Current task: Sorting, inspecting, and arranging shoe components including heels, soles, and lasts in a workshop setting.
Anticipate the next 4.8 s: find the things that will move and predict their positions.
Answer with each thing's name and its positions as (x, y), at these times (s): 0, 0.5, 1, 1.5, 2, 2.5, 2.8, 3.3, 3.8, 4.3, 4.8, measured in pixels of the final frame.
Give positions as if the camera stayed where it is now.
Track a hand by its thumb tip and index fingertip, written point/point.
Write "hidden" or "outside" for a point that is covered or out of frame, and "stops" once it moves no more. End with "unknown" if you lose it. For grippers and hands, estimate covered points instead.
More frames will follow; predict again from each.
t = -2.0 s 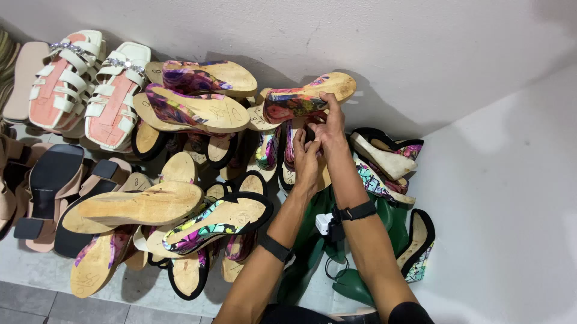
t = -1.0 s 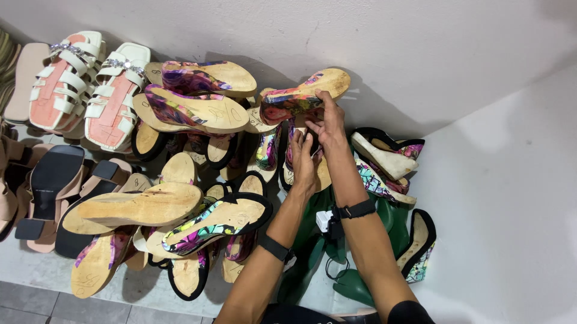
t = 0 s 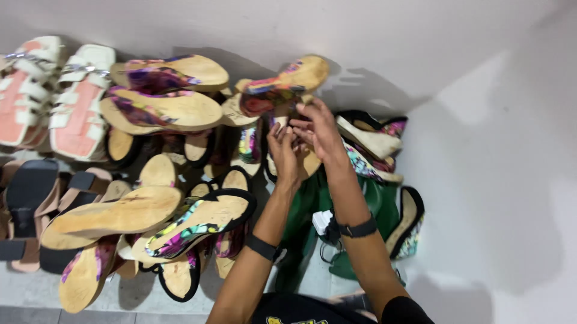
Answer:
turquoise mosaic wedge sole without trim: (365, 166) (365, 166) (365, 166) (367, 157) (369, 172) (336, 206) (335, 223) (334, 244) (336, 244) (345, 245) (336, 243)
turquoise mosaic wedge sole with black trim: (406, 223) (406, 223) (406, 223) (406, 223) (406, 223) (406, 223) (410, 222) (411, 231) (403, 240) (381, 237) (360, 239)
left hand: (287, 131)/(280, 124) (339, 216)/(335, 205) (358, 219)/(351, 212) (363, 193)/(356, 188) (365, 199)/(362, 199) (365, 226)/(350, 211) (357, 250)/(354, 230) (349, 271)/(349, 248) (347, 260)/(351, 248) (363, 274)/(351, 249) (368, 293)/(344, 250)
right hand: (305, 105)/(308, 100) (364, 231)/(373, 215) (381, 221)/(387, 213) (395, 178)/(396, 160) (405, 192)/(405, 183) (401, 250)/(413, 246) (400, 252)/(430, 253) (401, 258)/(434, 257) (392, 285)/(406, 270) (389, 279)/(401, 263) (378, 284)/(382, 268)

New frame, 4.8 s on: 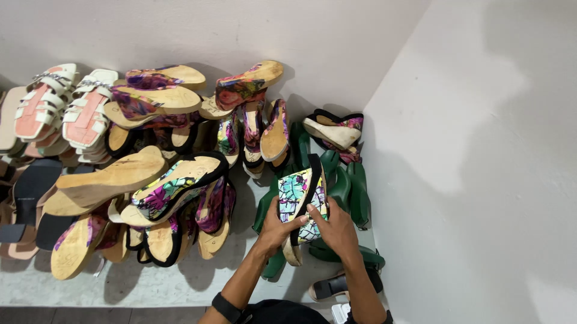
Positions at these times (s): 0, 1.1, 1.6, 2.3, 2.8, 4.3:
turquoise mosaic wedge sole without trim: (292, 205) (282, 192) (278, 196) (278, 199) (294, 157) (264, 103)
turquoise mosaic wedge sole with black trim: (313, 200) (307, 187) (300, 177) (289, 179) (270, 155) (237, 106)
left hand: (305, 218)/(291, 196) (292, 201)/(281, 182) (293, 205)/(278, 182) (281, 184)/(265, 162) (273, 159)/(258, 150) (240, 101)/(224, 112)
right hand: (310, 205)/(320, 203) (314, 190)/(301, 188) (294, 185)/(299, 170) (289, 197)/(289, 173) (303, 188)/(312, 186) (266, 99)/(287, 97)

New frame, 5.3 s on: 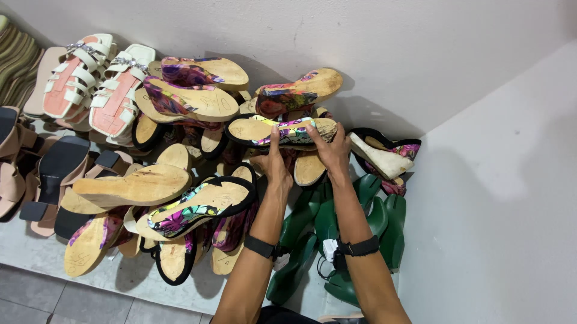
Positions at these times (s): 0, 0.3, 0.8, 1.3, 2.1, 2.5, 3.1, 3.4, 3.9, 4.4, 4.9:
turquoise mosaic wedge sole without trim: (308, 137) (309, 138) (307, 138) (308, 138) (305, 141) (291, 140) stops
left hand: (277, 131)/(254, 142) (276, 132)/(251, 149) (280, 130)/(254, 141) (274, 134)/(258, 148) (280, 137)/(260, 152) (301, 180)/(278, 186) (297, 241)/(294, 235) (299, 252)/(299, 248) (349, 213)/(345, 212) (368, 179)/(362, 181) (371, 174)/(363, 175)
right hand: (308, 130)/(338, 125) (309, 129)/(338, 126) (312, 128)/(332, 127) (309, 130)/(339, 126) (325, 146)/(352, 135) (352, 205)/(370, 191) (345, 270)/(363, 257) (339, 279)/(360, 267) (372, 216)/(388, 210) (389, 160)/(409, 158) (385, 167)/(400, 164)

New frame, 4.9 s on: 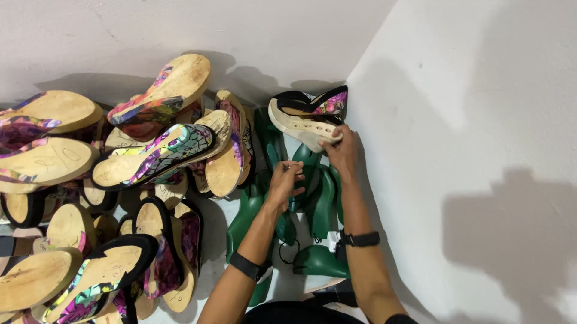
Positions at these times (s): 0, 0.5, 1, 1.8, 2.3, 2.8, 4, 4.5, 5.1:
plain white wedge sole: (305, 128) (284, 178) (265, 224) (260, 251) outside outside outside outside outside
pink floral wedge sole with black trim: (318, 104) (318, 104) (320, 138) (308, 154) (268, 262) outside outside outside outside
left hand: (300, 164)/(296, 164) (297, 185)/(274, 172) (279, 229)/(261, 207) (255, 262)/(257, 233) outside/(165, 322) outside outside outside outside
right hand: (321, 144)/(335, 136) (320, 159)/(317, 149) (284, 148)/(295, 134) (318, 197)/(335, 175) outside/(288, 322) outside outside outside outside

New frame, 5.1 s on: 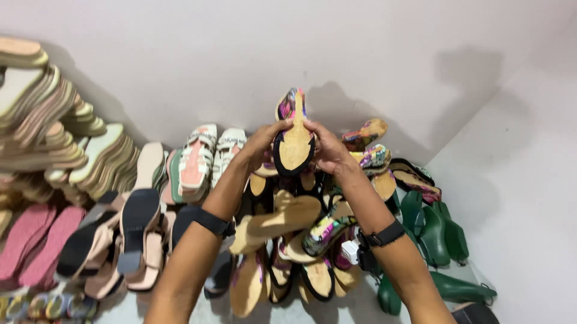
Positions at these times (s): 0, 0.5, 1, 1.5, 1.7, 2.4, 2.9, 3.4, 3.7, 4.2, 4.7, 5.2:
plain white wedge sole: (281, 121) hidden hidden hidden hidden hidden hidden (273, 134) stops
pink floral wedge sole with black trim: (294, 135) (283, 125) (281, 126) stops
left hand: (288, 121)/(291, 137) (274, 104)/(279, 120) (271, 107)/(278, 124) (271, 110)/(275, 129) (271, 109)/(274, 127) (262, 107)/(265, 122) (247, 143)/(248, 131) (401, 259)/(393, 242) (475, 244)/(464, 239) (463, 201)/(461, 206) (443, 178)/(439, 183) (444, 181)/(437, 188)
right hand: (307, 121)/(293, 128) (290, 107)/(285, 120) (288, 111)/(282, 123) (285, 112)/(282, 124) (285, 112)/(281, 126) (287, 113)/(288, 133) (344, 170)/(344, 159) (416, 266)/(407, 250) (470, 258)/(459, 251) (482, 217)/(477, 214) (452, 187)/(456, 183) (445, 185)/(443, 179)

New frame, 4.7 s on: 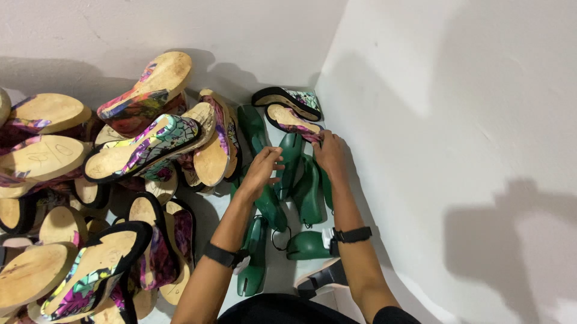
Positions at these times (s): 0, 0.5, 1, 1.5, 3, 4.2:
pink floral wedge sole with black trim: (295, 123) (298, 125) (299, 122) (265, 133) (280, 196) (193, 270)
turquoise mosaic wedge sole with black trim: (290, 101) (290, 101) (290, 101) (290, 101) (297, 146) outside
left hand: (277, 149)/(281, 151) (290, 145)/(291, 150) (289, 146)/(287, 148) (292, 146)/(280, 144) (274, 195)/(273, 187) outside/(158, 322)
right hand: (314, 143)/(322, 134) (319, 132)/(318, 123) (317, 137)/(318, 122) (295, 163)/(291, 149) (318, 145)/(319, 147) outside

